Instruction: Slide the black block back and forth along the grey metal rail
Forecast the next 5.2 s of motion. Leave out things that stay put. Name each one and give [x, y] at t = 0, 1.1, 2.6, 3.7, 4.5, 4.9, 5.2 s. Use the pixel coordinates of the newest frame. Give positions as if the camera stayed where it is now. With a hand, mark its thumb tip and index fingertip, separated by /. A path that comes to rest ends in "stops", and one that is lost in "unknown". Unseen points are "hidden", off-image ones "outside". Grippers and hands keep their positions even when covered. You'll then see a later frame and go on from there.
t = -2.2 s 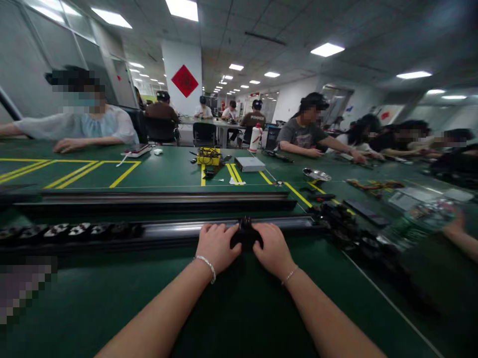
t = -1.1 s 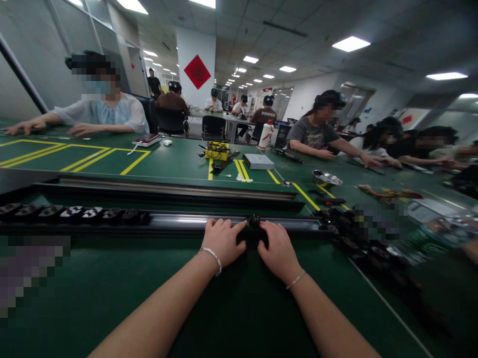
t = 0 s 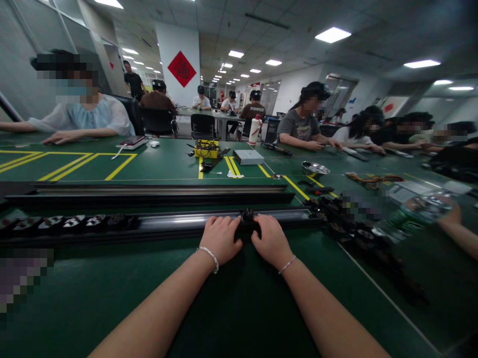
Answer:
black sliding block: [247, 221] [250, 219] [253, 218] [254, 218] [254, 217] stops
right hand: [257, 231]/[252, 223] [247, 217]/[254, 213] [253, 217]/[255, 214] [252, 217]/[256, 217] [251, 215]/[257, 217] [254, 219]/[256, 211] [255, 219]/[256, 209]

